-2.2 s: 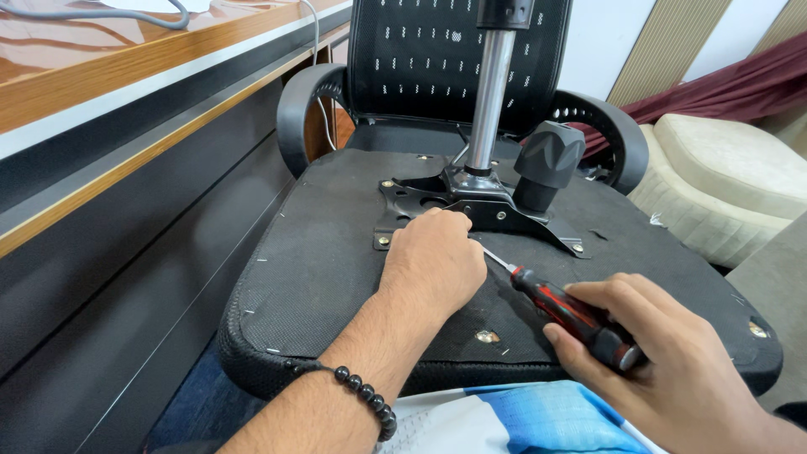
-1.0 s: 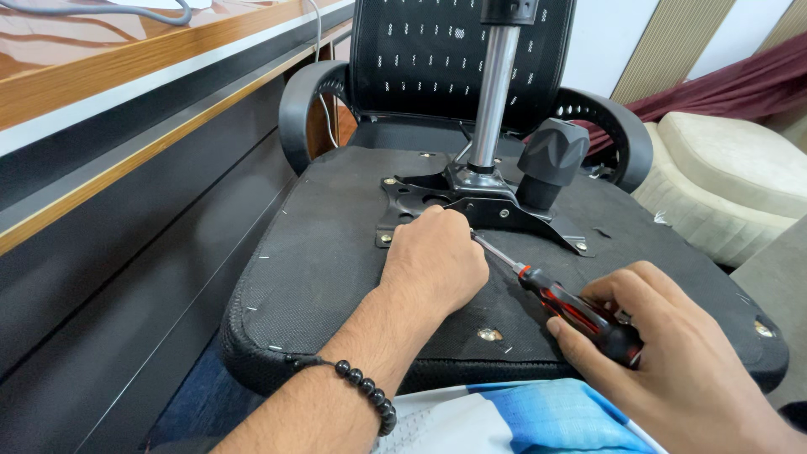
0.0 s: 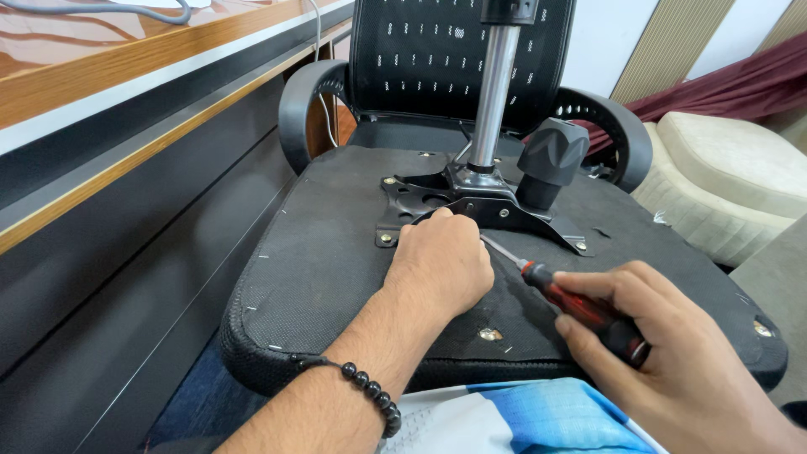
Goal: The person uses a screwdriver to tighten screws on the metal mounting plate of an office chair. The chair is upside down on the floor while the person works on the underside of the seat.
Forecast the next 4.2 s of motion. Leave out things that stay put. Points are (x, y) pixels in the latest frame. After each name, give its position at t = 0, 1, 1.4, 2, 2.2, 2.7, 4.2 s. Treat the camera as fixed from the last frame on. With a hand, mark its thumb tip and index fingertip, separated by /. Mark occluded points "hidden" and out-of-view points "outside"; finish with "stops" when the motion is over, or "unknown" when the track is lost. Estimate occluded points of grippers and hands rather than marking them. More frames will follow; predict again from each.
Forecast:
red and black screwdriver: (564, 296) (564, 296) (569, 287) (567, 279) (567, 279) (565, 287) (576, 282)
right hand: (562, 335)/(555, 290) (567, 323)/(566, 292) (584, 325)/(583, 281) (592, 285)/(581, 268) (605, 285)/(587, 272) (576, 335)/(571, 300) (597, 320)/(613, 238)

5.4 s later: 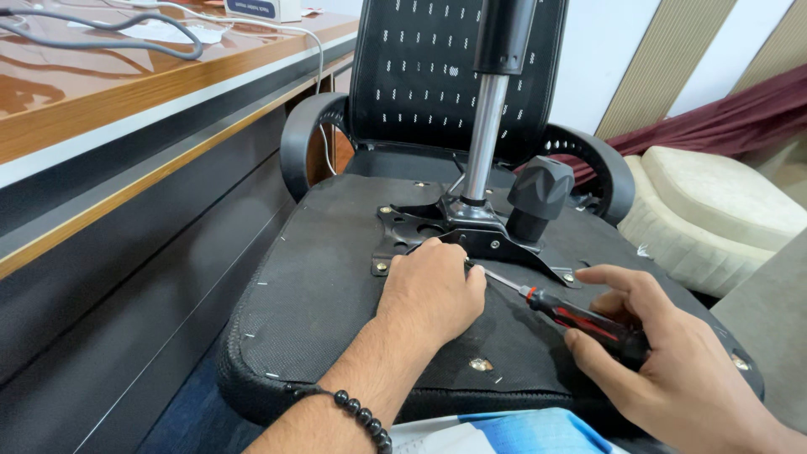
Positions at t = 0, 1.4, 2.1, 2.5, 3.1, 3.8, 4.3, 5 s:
red and black screwdriver: (565, 314) (560, 309) (564, 307) (563, 307) (566, 303) stops
left hand: (478, 271)/(456, 278) (477, 275)/(456, 295) (475, 270)/(453, 282) (475, 272)/(453, 291) (476, 272)/(454, 290) (476, 270)/(453, 293) (476, 270)/(454, 289) (475, 272)/(454, 285)
right hand: (573, 341)/(593, 281) (581, 311)/(597, 279) (578, 334)/(615, 283) (582, 339)/(609, 277) (598, 313)/(630, 277) (599, 309)/(616, 278) (609, 304)/(617, 268) (609, 301)/(612, 275)

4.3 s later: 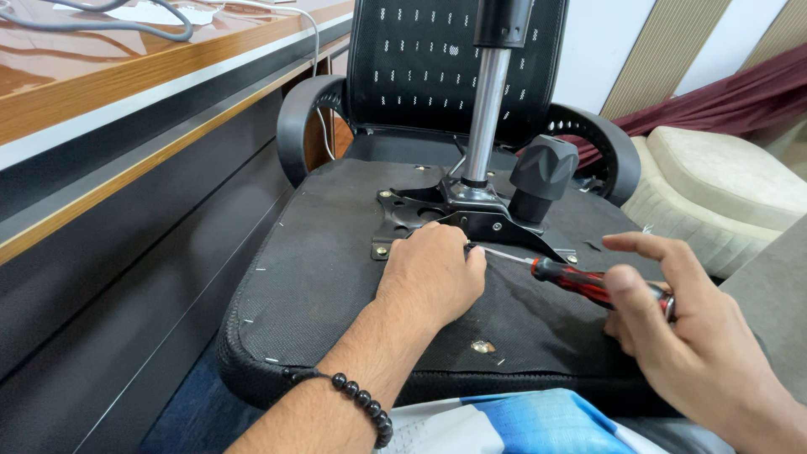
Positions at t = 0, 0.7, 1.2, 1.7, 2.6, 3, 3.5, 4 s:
red and black screwdriver: (570, 277) (568, 281) (567, 285) (563, 291) (564, 300) (567, 299) (566, 290) (572, 287)
right hand: (613, 283)/(622, 246) (613, 280)/(617, 255) (596, 315)/(602, 250) (585, 294)/(597, 252) (579, 322)/(582, 265) (578, 335)/(584, 254) (585, 300)/(594, 276) (586, 308)/(610, 253)

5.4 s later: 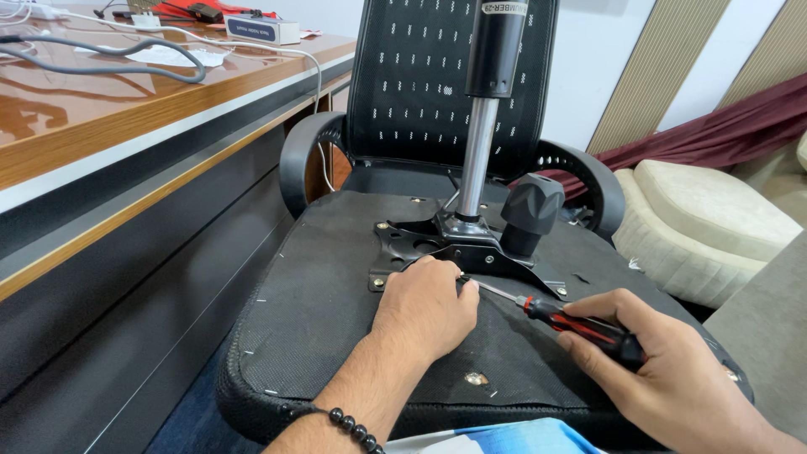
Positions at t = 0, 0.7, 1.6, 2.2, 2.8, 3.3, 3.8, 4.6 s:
red and black screwdriver: (560, 319) (558, 314) (553, 322) (552, 322) (556, 315) (558, 317) (558, 313) (533, 228)
left hand: (471, 284)/(451, 287) (470, 284)/(450, 285) (470, 286)/(449, 286) (469, 286)/(449, 288) (470, 282)/(450, 283) (468, 283)/(449, 293) (470, 282)/(450, 295) (516, 252)/(510, 268)
right hand: (567, 350)/(577, 330) (583, 316)/(586, 307) (566, 339)/(573, 327) (560, 339)/(569, 323) (593, 326)/(596, 302) (586, 353)/(598, 282) (573, 332)/(609, 275) (550, 226)/(565, 202)

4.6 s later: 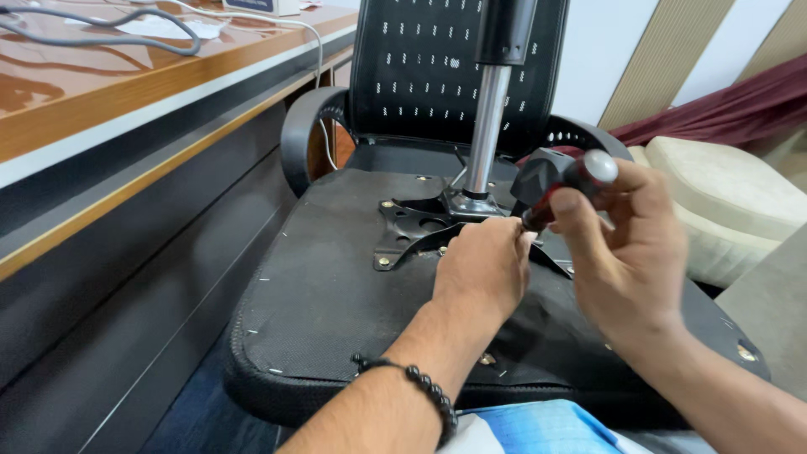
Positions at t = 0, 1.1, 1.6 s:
red and black screwdriver: (550, 204) (576, 194) (540, 235)
left hand: (530, 231)/(523, 248) (523, 233)/(526, 233) (557, 249)/(538, 234)
right hand: (568, 201)/(584, 176) (547, 183)/(535, 194) (569, 216)/(559, 209)

